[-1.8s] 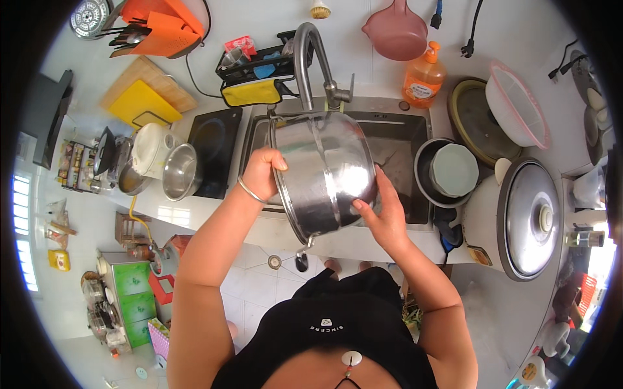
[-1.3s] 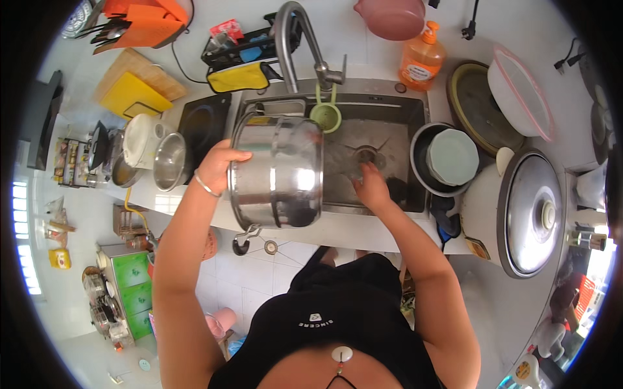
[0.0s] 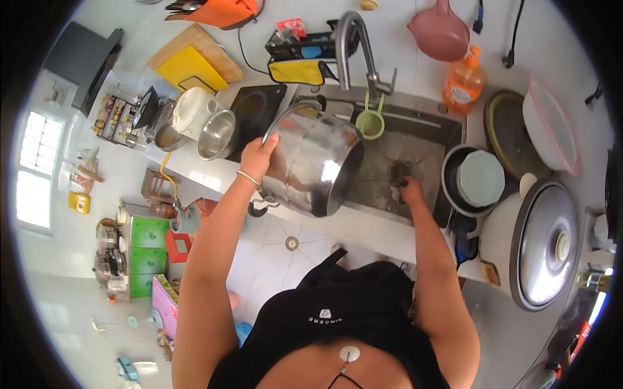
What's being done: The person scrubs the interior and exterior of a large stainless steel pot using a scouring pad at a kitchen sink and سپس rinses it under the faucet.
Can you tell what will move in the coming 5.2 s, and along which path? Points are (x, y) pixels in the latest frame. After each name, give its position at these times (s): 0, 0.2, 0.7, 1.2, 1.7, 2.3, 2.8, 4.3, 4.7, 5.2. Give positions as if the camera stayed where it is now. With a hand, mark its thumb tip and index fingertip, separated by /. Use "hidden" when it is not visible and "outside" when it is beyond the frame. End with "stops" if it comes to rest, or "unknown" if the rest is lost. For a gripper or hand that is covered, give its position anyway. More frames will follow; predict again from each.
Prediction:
large stainless steel pot: (310, 161) (314, 162) (315, 163) (313, 162) (316, 163) (315, 162) (315, 161) (325, 163) (319, 162) (320, 161)
steel wool scouring pad: (402, 182) (411, 159) (325, 127) (320, 143) (316, 159) (327, 154) (335, 169) (330, 154) (321, 167) (323, 161)
left hand: (279, 133)/(278, 146) (280, 134)/(277, 146) (291, 128)/(289, 140) (296, 120)/(294, 134) (294, 120)/(294, 134) (291, 121)/(293, 132) (291, 121)/(287, 136) (310, 121)/(309, 128) (290, 148)/(305, 163) (300, 140)/(305, 162)
right hand: (404, 180)/(406, 170) (409, 166)/(408, 152) (332, 157)/(318, 144) (328, 162)/(316, 148) (320, 170)/(307, 160) (329, 167)/(315, 155) (341, 179)/(324, 165) (331, 174)/(311, 158) (324, 189)/(309, 172) (319, 190)/(303, 175)

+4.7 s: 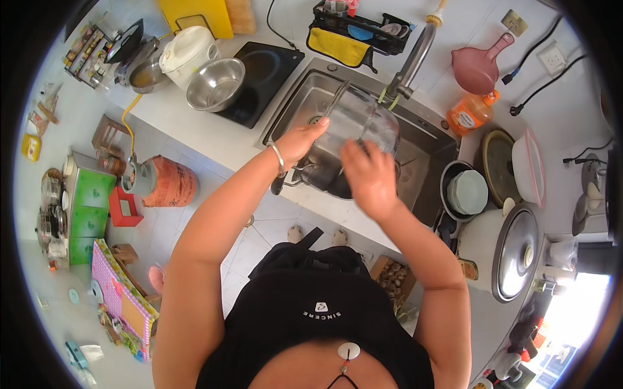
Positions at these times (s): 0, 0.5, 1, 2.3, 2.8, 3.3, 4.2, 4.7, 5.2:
large stainless steel pot: (350, 141) (349, 140) (347, 141) (348, 133) (348, 134) (347, 136) (352, 146) (344, 143) (351, 154)
steel wool scouring pad: (360, 148) (363, 142) (368, 141) (318, 137) (318, 135) (305, 132) (379, 117) (377, 117) hidden
left hand: (327, 118)/(328, 138) (336, 114)/(327, 137) (337, 115)/(325, 136) (306, 91)/(332, 126) (299, 91)/(327, 125) (302, 95)/(324, 129) (331, 114)/(346, 134) (310, 122)/(308, 143) (303, 152)/(310, 173)
right hand: (357, 170)/(348, 149) (351, 170)/(340, 151) (367, 158)/(359, 137) (317, 163)/(300, 148) (316, 162)/(304, 147) (308, 164)/(299, 160) (378, 131)/(367, 116) (384, 133)/(377, 117) (362, 124)/(359, 116)

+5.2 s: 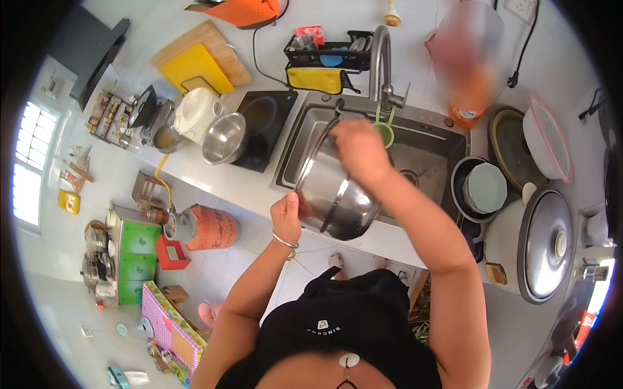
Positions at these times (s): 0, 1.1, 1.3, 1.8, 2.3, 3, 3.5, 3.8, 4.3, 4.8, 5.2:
large stainless steel pot: (339, 182) (342, 186) (344, 186) (337, 190) (332, 184) (335, 185) (328, 187) (326, 194) (324, 189) (322, 197) (318, 189)
steel wool scouring pad: hidden hidden (329, 136) (360, 129) (357, 157) (367, 155) (372, 153) (375, 153) (378, 168) (375, 194) (377, 180)
left hand: (291, 190)/(305, 207) (299, 199)/(309, 215) (299, 198)/(310, 214) (290, 213)/(299, 225) (290, 193)/(298, 212) (293, 192)/(301, 212) (289, 198)/(294, 217) (275, 216)/(283, 225) (327, 138)/(307, 149) (301, 161)/(278, 170) (266, 167)/(266, 175)
right hand: (339, 152)/(335, 145) (319, 155)/(316, 152) (323, 148)/(321, 147) (357, 131)/(356, 127) (355, 157)/(353, 153) (336, 177)/(336, 176) (342, 163)/(341, 159) (372, 154)/(373, 149) (375, 167)/(377, 163) (373, 193)/(373, 188) (374, 181)/(377, 172)

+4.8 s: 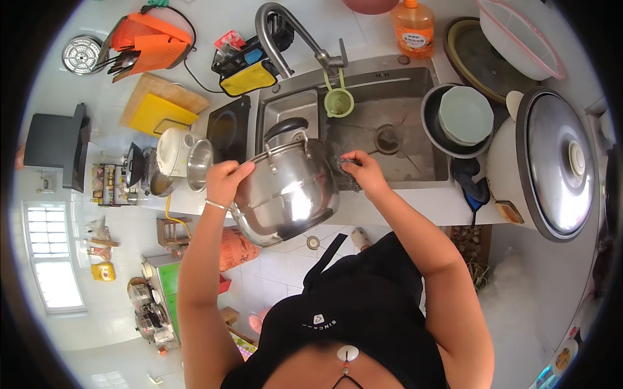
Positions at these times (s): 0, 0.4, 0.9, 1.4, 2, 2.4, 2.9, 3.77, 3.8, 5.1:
steel wool scouring pad: (346, 165) (335, 152) (292, 147) (305, 143) (304, 153) (296, 142) (272, 151) (295, 165) (296, 165) (293, 142)
left hand: (250, 164)/(236, 180) (227, 181)/(231, 188) (234, 186)/(235, 198) (233, 180)/(238, 188) (237, 175)/(240, 187) (240, 177)/(243, 188) (251, 171)/(250, 184) (264, 167)/(262, 185) (266, 166)/(263, 185) (274, 160)/(273, 170)
right hand: (343, 165)/(342, 159) (331, 154)/(332, 144) (297, 158)/(285, 151) (310, 153)/(293, 149) (306, 161)/(289, 151) (303, 148)/(286, 145) (280, 163)/(265, 158) (305, 169)/(286, 162) (307, 170)/(288, 162) (304, 162)/(287, 146)

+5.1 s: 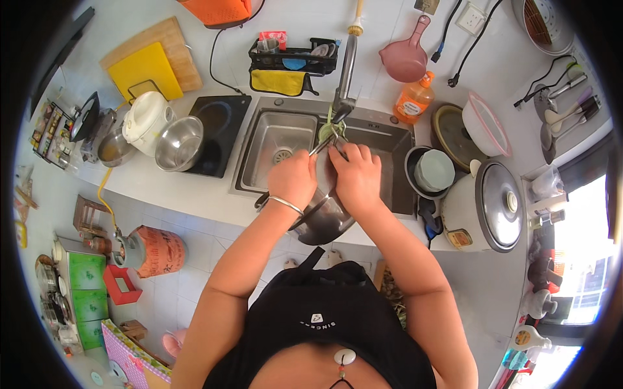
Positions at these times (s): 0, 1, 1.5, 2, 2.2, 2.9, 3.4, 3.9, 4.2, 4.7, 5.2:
large stainless steel pot: (321, 194) (320, 187) (287, 198) (270, 206) (264, 201) (246, 217) (257, 208) (247, 206) (249, 203) (245, 205) (245, 208)
steel wool scouring pad: (340, 148) (336, 177) (334, 188) (285, 205) (315, 182) (306, 191) (307, 168) (318, 199) (324, 197) (309, 196) (305, 179)
left hand: (315, 157)/(305, 167) (292, 161)/(276, 173) (241, 199)/(238, 190) (218, 190)/(218, 201) (216, 180)/(216, 194) (187, 203)/(185, 205) (201, 194)/(202, 203) (194, 195)/(194, 195) (194, 189)/(197, 201) (192, 193)/(196, 201) (190, 196)/(194, 202)
right hand: (342, 167)/(334, 149) (364, 180)/(358, 165) (333, 188)/(333, 180) (296, 222)/(289, 208) (318, 198)/(316, 185) (307, 192)/(305, 185) (307, 173)/(308, 160) (320, 204)/(323, 195) (325, 199)/(328, 195) (313, 207)/(313, 195) (320, 201)/(319, 194)

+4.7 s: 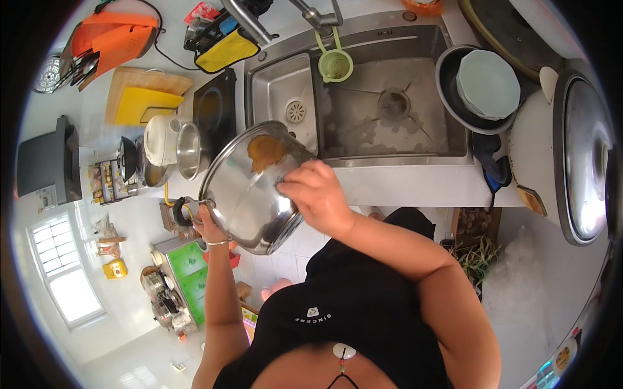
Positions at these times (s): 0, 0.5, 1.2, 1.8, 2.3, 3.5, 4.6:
large stainless steel pot: (259, 188) (259, 192) (268, 193) (269, 195) (271, 190) (267, 199) (273, 200)
steel wool scouring pad: (285, 186) (284, 160) (284, 131) (270, 130) (257, 131) hidden (335, 177)
left hand: (201, 206)/(210, 207) (200, 209)/(209, 209) (208, 218)/(210, 209) (212, 218)/(222, 219) (214, 215)/(222, 213) (223, 231)/(228, 220) (234, 236)/(227, 225)
right hand: (299, 193)/(286, 187) (309, 181)/(299, 178) (278, 138)/(276, 133) (255, 146)/(251, 146) (255, 132)/(254, 129) (234, 154)/(232, 154) (324, 166)/(325, 164)

